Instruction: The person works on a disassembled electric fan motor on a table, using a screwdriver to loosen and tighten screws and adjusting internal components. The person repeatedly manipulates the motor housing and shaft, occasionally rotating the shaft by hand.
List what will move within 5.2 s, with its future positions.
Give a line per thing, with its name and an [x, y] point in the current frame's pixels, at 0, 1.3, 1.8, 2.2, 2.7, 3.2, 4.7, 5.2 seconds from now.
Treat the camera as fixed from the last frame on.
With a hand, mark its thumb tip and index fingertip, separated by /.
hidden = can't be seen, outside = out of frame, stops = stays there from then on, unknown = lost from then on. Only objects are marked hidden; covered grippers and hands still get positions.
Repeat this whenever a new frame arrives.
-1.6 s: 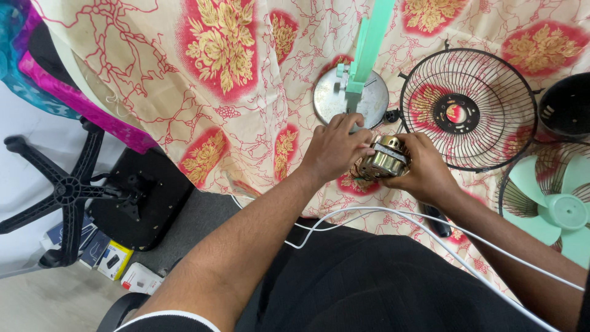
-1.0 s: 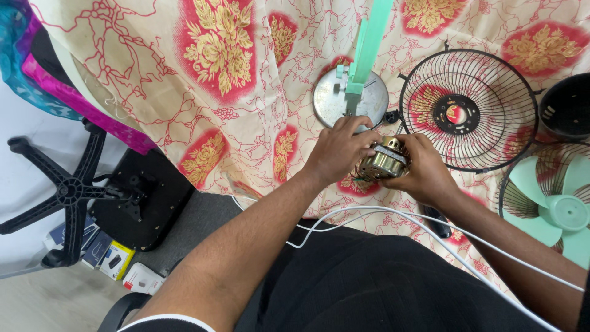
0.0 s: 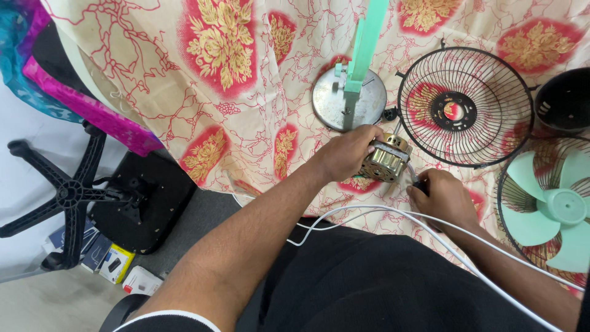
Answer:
metal fan motor: [386, 158] [385, 146] [383, 146] [383, 147] [387, 146] stops
black-handled screwdriver: [419, 186] [415, 132] [409, 130] [443, 170] [437, 197] [425, 200] stops
left hand: [375, 149]/[379, 139] [366, 147]/[368, 136] [367, 156]/[363, 140] [371, 158]/[364, 142] [375, 158]/[369, 144] stops
right hand: [408, 191]/[422, 186] [388, 171]/[397, 127] [391, 163]/[391, 120] [416, 193]/[424, 156] [416, 215]/[420, 194] [412, 217]/[417, 198] [410, 218]/[412, 202] [417, 213]/[415, 206]

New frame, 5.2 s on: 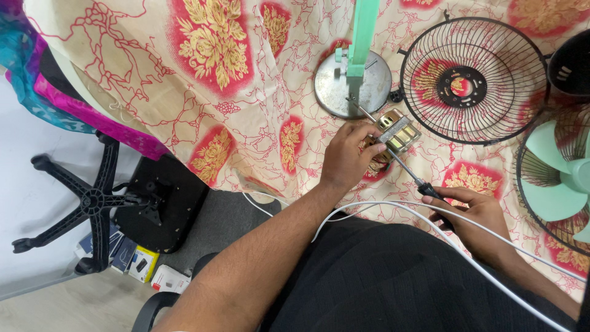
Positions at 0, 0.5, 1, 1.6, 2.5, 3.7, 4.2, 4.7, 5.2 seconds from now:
left hand: [383, 146]/[377, 134] [382, 146]/[375, 133] [382, 148]/[376, 135] [384, 147]/[372, 123] [372, 136]/[370, 126] stops
right hand: [430, 202]/[428, 194] [441, 204]/[437, 195] [443, 203]/[437, 198] [452, 198]/[446, 195] [457, 204]/[450, 202] [454, 203]/[452, 204] [452, 198]/[442, 210] [444, 211]/[450, 208] [443, 202]/[434, 215]

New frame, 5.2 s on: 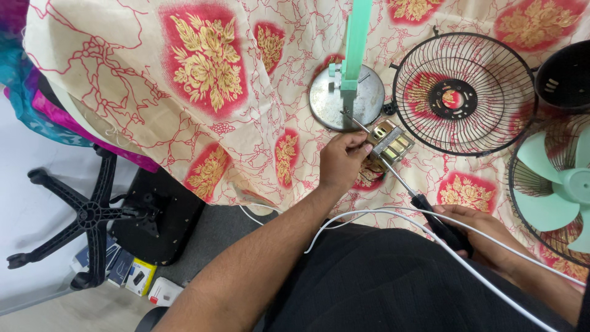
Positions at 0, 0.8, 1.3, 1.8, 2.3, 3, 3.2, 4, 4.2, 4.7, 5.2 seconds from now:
black-handled screwdriver: [423, 204] [434, 191] [426, 200] [437, 189] [429, 195] [436, 190] [433, 192] [425, 197] [430, 197] [478, 178] [454, 181]
left hand: [370, 148]/[365, 136] [367, 145]/[363, 136] [368, 145]/[364, 135] [370, 146]/[366, 137] [369, 144]/[363, 135] [385, 155]/[367, 133] [384, 154]/[364, 132] [382, 153]/[363, 132] [385, 156]/[367, 135] [350, 117]/[345, 117] [426, 161]/[380, 120]
right hand: [439, 211]/[431, 223] [442, 201]/[442, 202] [433, 213]/[427, 219] [437, 199]/[448, 197] [440, 198]/[429, 212] [434, 197]/[445, 186] [432, 200]/[441, 195] [430, 199]/[424, 222] [435, 198]/[430, 220] [461, 193]/[463, 205] [440, 205]/[457, 203]

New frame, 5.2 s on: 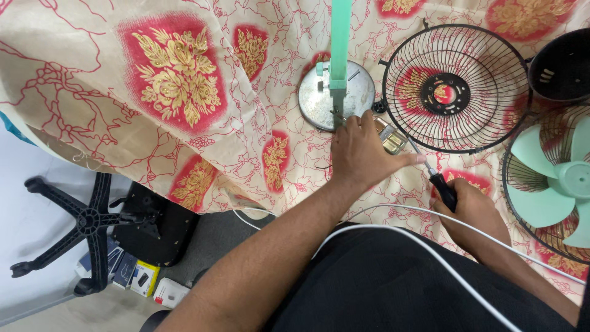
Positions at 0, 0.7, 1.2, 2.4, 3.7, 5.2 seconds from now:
metal fan motor: [387, 138] [368, 143] [361, 148] [363, 148] [373, 152] [371, 154]
black-handled screwdriver: [440, 184] [396, 208] stops
long thin screw: [353, 76] [353, 76] [353, 76] hidden [382, 152] hidden
left hand: [416, 159]/[368, 117] [376, 162]/[352, 127] [366, 173]/[343, 135] [368, 173]/[344, 135] [375, 175]/[356, 145] [381, 169]/[365, 143]
right hand: [432, 202]/[449, 199] [403, 131]/[414, 120] [367, 89]/[364, 76] [369, 79]/[372, 80] [384, 154]/[395, 150] [414, 142]/[409, 143]

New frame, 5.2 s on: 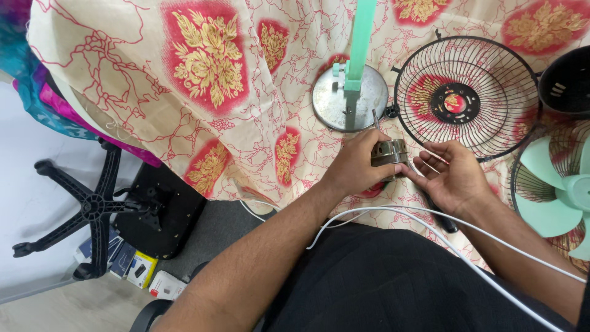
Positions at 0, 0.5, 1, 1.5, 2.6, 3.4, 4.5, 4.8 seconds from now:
left hand: [400, 170]/[385, 145] [397, 173]/[386, 151] [395, 169]/[377, 153] [393, 166]/[381, 153] [391, 163]/[383, 142] [395, 168]/[392, 146] [399, 170]/[399, 119] [401, 171]/[399, 120]
right hand: [435, 146]/[428, 148] [427, 156]/[417, 145] [426, 127]/[417, 129] [368, 113]/[367, 105] [414, 110]/[407, 104] [416, 145]/[412, 136] [405, 152]/[411, 140] [405, 150]/[411, 139]

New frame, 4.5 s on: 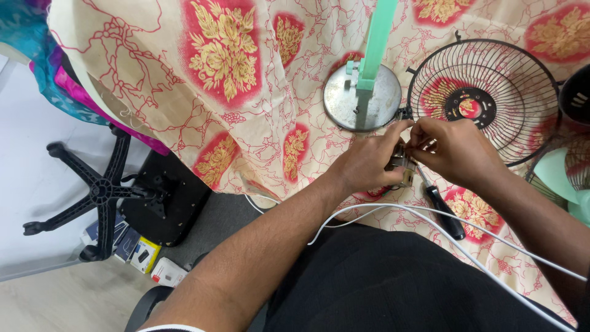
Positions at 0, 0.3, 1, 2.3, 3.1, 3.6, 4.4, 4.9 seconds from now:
left hand: [403, 171]/[406, 120] [405, 172]/[406, 121] [403, 171]/[412, 126] [405, 174]/[412, 132] [403, 173]/[409, 135] [404, 173]/[410, 136] [405, 177]/[403, 133] [402, 175]/[402, 133]
right hand: [410, 153]/[417, 142] [410, 152]/[417, 141] [403, 154]/[414, 143] [406, 153]/[411, 151] [408, 150]/[409, 145] [408, 154]/[412, 139] [406, 156]/[408, 135] [406, 150]/[405, 132]

